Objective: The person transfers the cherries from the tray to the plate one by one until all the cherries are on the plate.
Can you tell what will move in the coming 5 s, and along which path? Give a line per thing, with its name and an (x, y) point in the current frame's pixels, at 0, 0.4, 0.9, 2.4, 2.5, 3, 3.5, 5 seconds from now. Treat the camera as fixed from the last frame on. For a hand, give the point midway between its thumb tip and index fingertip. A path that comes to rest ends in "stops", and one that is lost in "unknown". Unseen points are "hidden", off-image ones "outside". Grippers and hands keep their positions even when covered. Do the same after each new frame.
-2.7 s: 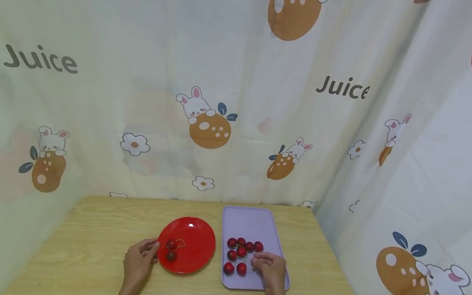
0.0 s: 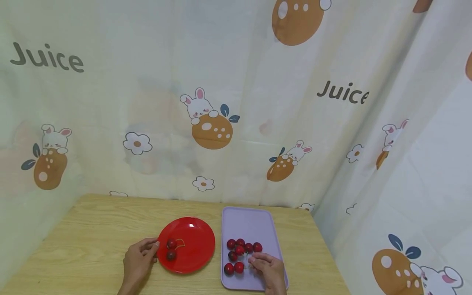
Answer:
pair of red cherries on joined stems: (240, 259) (240, 258) (239, 256) (230, 253) (230, 253) (225, 252) (221, 252) (213, 252)
right hand: (258, 253) (258, 252) (257, 252) (248, 248) (247, 248) (243, 246) (239, 247) (231, 247)

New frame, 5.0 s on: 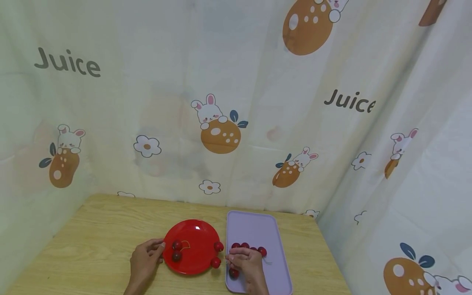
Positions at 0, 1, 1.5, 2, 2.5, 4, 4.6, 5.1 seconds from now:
pair of red cherries on joined stems: (218, 255) (210, 255) (205, 253) (199, 253) (196, 253) (195, 252) (192, 251) (190, 251)
right hand: (236, 250) (229, 250) (224, 248) (217, 247) (215, 246) (212, 243) stops

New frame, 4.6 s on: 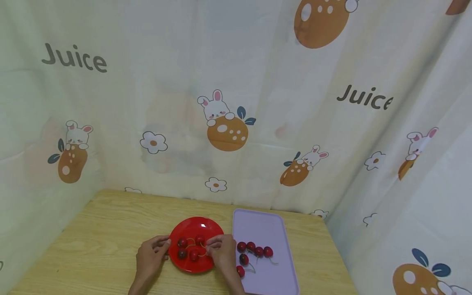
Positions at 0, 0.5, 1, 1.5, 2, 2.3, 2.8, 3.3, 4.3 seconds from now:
right hand: (216, 242) (215, 243) (214, 243) (215, 243) (223, 239) (231, 237) (246, 238) (257, 241) (272, 252)

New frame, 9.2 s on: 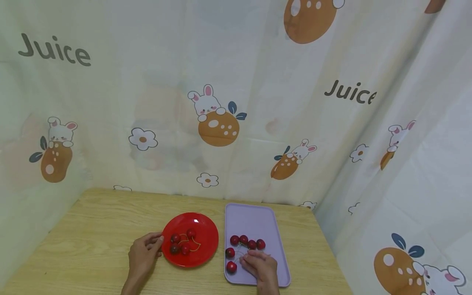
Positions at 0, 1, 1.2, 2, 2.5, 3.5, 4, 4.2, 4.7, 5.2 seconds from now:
pair of cherries on joined stems, one darker: (232, 260) (233, 254) (233, 254) (231, 249) (230, 249) (225, 245) (223, 244) (222, 243) (220, 241) (217, 240)
right hand: (252, 250) (254, 247) (254, 246) (253, 243) (252, 242) (249, 237) (246, 236) (245, 235) (242, 234) (240, 235)

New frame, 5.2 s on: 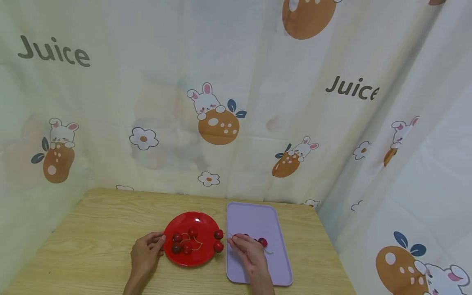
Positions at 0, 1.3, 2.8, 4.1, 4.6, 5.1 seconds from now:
pair of cherries on joined stems, one darker: (219, 240) (211, 244) (205, 245) stops
right hand: (242, 234) (232, 235) (227, 235) (220, 237) (224, 237) (231, 237)

